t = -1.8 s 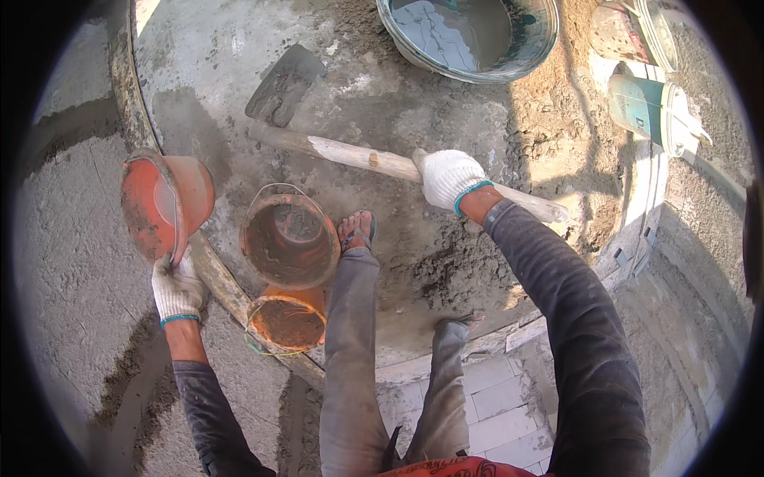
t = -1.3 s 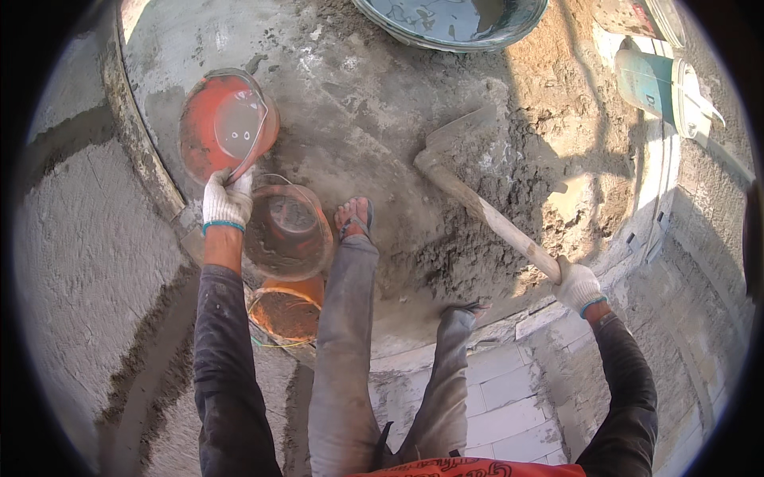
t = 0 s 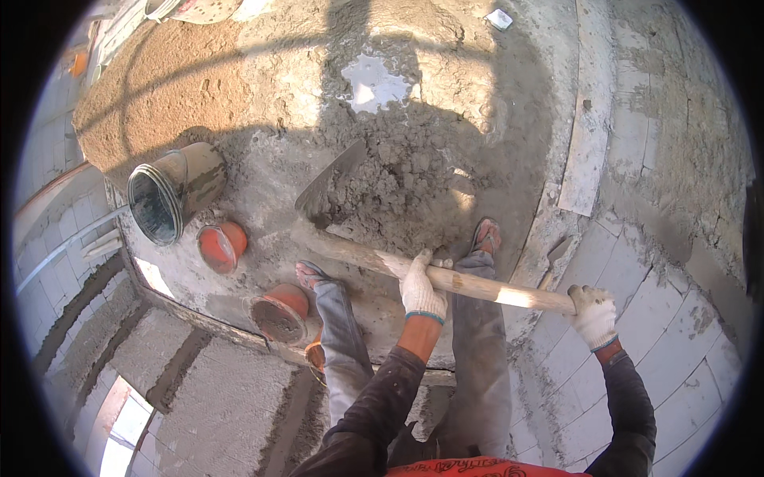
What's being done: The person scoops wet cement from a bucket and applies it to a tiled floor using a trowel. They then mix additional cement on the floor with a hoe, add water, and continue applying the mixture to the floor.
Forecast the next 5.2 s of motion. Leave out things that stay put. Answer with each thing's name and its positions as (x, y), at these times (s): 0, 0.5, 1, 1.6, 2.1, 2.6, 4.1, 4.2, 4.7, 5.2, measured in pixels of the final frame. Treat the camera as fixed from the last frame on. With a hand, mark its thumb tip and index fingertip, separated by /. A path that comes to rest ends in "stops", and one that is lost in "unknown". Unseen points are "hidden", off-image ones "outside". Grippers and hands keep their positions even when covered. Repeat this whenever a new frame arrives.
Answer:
wooden-handled hoe: (388, 264) (368, 232) (296, 160) (472, 126) (357, 216) (343, 67) (421, 92) (435, 112) (372, 235) (307, 185)
left hand: (421, 251)/(419, 255) (398, 246)/(397, 251) (343, 160)/(341, 168) (475, 139)/(467, 145) (389, 253)/(377, 246) (339, 38)/(333, 49) (423, 102)/(417, 102) (432, 127)/(424, 129) (397, 276)/(386, 271) (310, 152)/(308, 159)
right hand: (567, 312)/(574, 298) (447, 379)/(461, 371) (411, 306)/(425, 288) (448, 303)/(464, 297) (378, 387)/(393, 370) (376, 194)/(389, 180) (430, 263)/(442, 250) (424, 293)/(438, 279) (389, 393)/(404, 375) (404, 293)/(408, 272)

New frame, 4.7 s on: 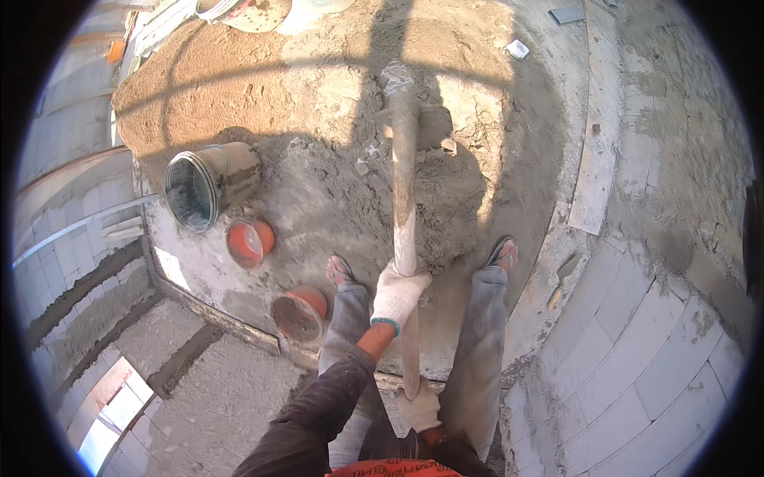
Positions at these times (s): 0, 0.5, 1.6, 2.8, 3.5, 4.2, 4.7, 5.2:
wooden-handled hoe: (405, 233) (354, 181) (386, 165) (407, 102) (447, 204) (411, 146) (393, 296) (412, 203)
left hand: (424, 267)/(415, 263) (356, 156)/(353, 162) (402, 159)/(400, 165) (451, 130)/(441, 129) (458, 234)/(451, 233) (413, 144)/(411, 148) (472, 328)/(460, 328) (432, 208)/(428, 214)
right hand: (403, 386)/(419, 371) (430, 283)/(434, 266) (440, 303)/(453, 284) (451, 277)/(463, 260) (407, 359)/(427, 349) (426, 295)/(438, 278) (512, 411)/(517, 400) (471, 352)/(480, 335)

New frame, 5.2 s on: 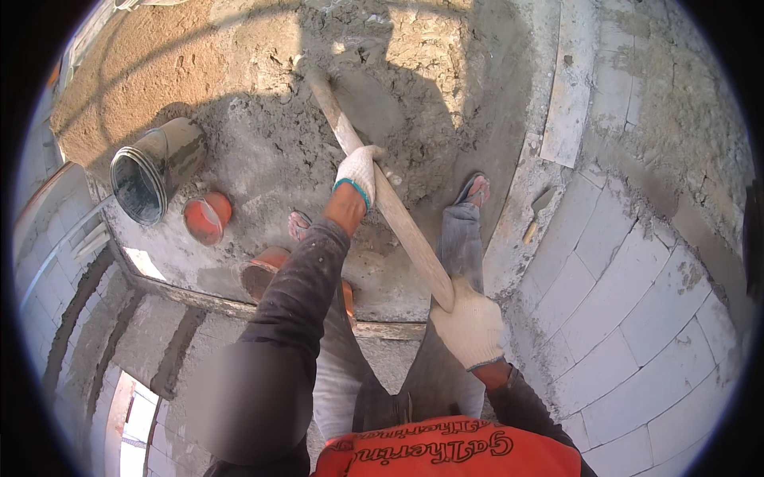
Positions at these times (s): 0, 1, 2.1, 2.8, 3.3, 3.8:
wooden-handled hoe: (357, 153) (391, 313) (380, 261) (307, 219) (388, 223) (352, 241)
left hand: (382, 154)/(379, 160) (402, 295)/(404, 300) (419, 227)/(430, 230) (328, 191)/(336, 197) (445, 228)/(441, 231) (382, 250)/(383, 254)
right hand: (443, 311)/(451, 290) (452, 341)/(459, 328) (581, 362)/(590, 320) (351, 268)/(372, 243) (552, 313)/(556, 301) (468, 362)/(476, 350)

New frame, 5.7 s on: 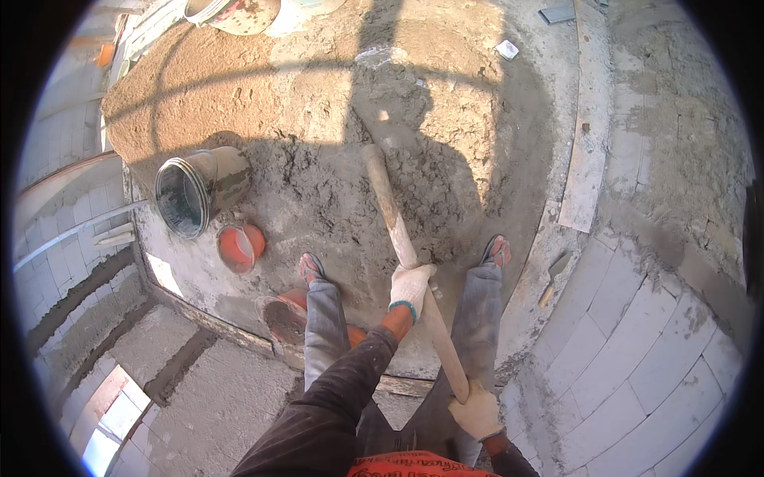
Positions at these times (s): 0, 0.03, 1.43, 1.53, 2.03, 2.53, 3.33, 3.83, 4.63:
wooden-handled hoe: (402, 244) (402, 251) (290, 165) (345, 191) (394, 206) (419, 199) (420, 201) (382, 206) (367, 209)
clear plastic scoop cup: hidden hidden hidden hidden hidden (204, 184) (208, 186) (228, 211) (287, 214)
left hand: (434, 267)/(428, 266) (434, 275)/(428, 274) (325, 160)/(327, 169) (370, 186)/(366, 200) (247, 292)/(252, 296) (183, 198)/(183, 192) (195, 198)/(193, 196) (210, 233)/(205, 225) (274, 237)/(267, 230)
right hand: (455, 396)/(466, 379) (460, 402)/(470, 385) (400, 308)/(418, 290) (422, 328)/(443, 310) (466, 315)/(482, 302) (475, 323)/(509, 304) (484, 325)/(502, 314) (444, 321)/(470, 307) (437, 315)/(459, 304)

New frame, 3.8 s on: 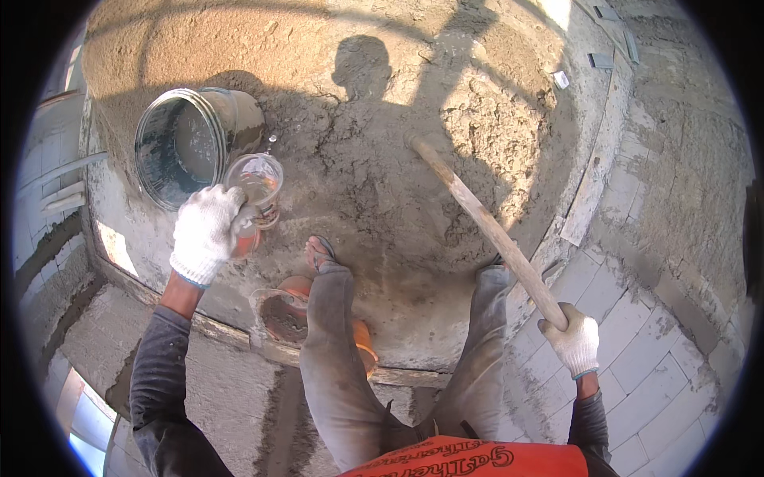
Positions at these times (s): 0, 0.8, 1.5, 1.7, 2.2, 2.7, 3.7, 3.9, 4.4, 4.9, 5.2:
wooden-handled hoe: (475, 209) (476, 213) (470, 220) (453, 232) (356, 122) (411, 184) (319, 169) (382, 221) (472, 284) (347, 260) (438, 293)
clear plastic scoop cup: (254, 180) (339, 195) (236, 223) stops
left hand: (248, 213)/(239, 201) (353, 228)/(341, 218) (356, 241)/(353, 241) (456, 232)/(455, 243) (368, 81)/(356, 88) (417, 195)/(408, 197) (327, 172)/(319, 180) (384, 225)/(377, 229) (525, 299)/(514, 298) (354, 247)/(351, 254) (429, 272)/(423, 276)
right hand: (545, 325)/(557, 312) (544, 320)/(552, 310) (531, 341)/(541, 328) (504, 362)/(513, 346) (417, 283)/(427, 259) (462, 337)/(467, 313) (373, 318)/(381, 295) (451, 358)/(452, 335) (559, 358)/(557, 346) (432, 368)/(437, 347) (518, 376)/(520, 357)

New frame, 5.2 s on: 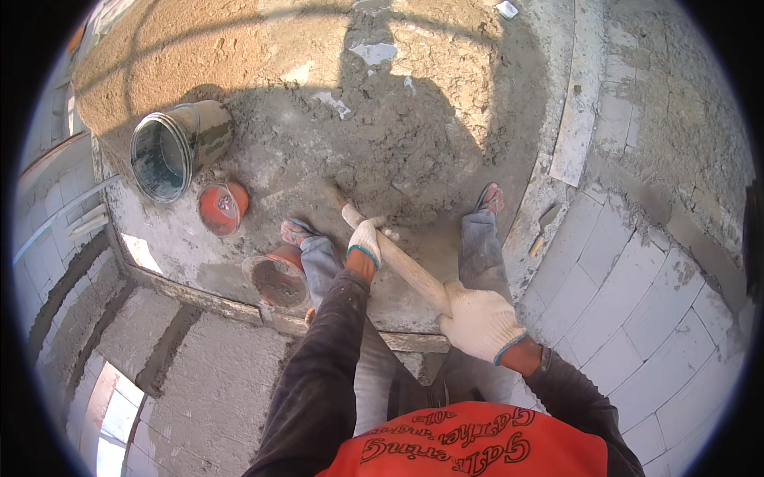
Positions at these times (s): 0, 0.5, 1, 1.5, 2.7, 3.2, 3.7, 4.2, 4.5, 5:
wooden-handled hoe: (372, 236) (444, 255) (431, 216) (316, 106) (286, 163) (400, 172) (434, 264) (399, 172) (330, 245) (400, 258)
left hand: (382, 222)/(381, 227) (504, 248)/(502, 252) (453, 227)/(448, 233) (341, 102)/(338, 106) (328, 173)/(321, 177) (423, 180)/(416, 183) (509, 273)/(500, 274) (429, 174)/(430, 178) (362, 238)/(364, 240) (414, 244)/(414, 248)
right hand: (449, 323)/(456, 302) (597, 292)/(597, 282) (506, 352)/(512, 335) (418, 235)/(426, 211) (397, 298)/(402, 276) (487, 300)/(486, 278) (562, 335)/(564, 328) (515, 287)/(518, 272) (476, 325)/(472, 301) (467, 344)/(477, 325)

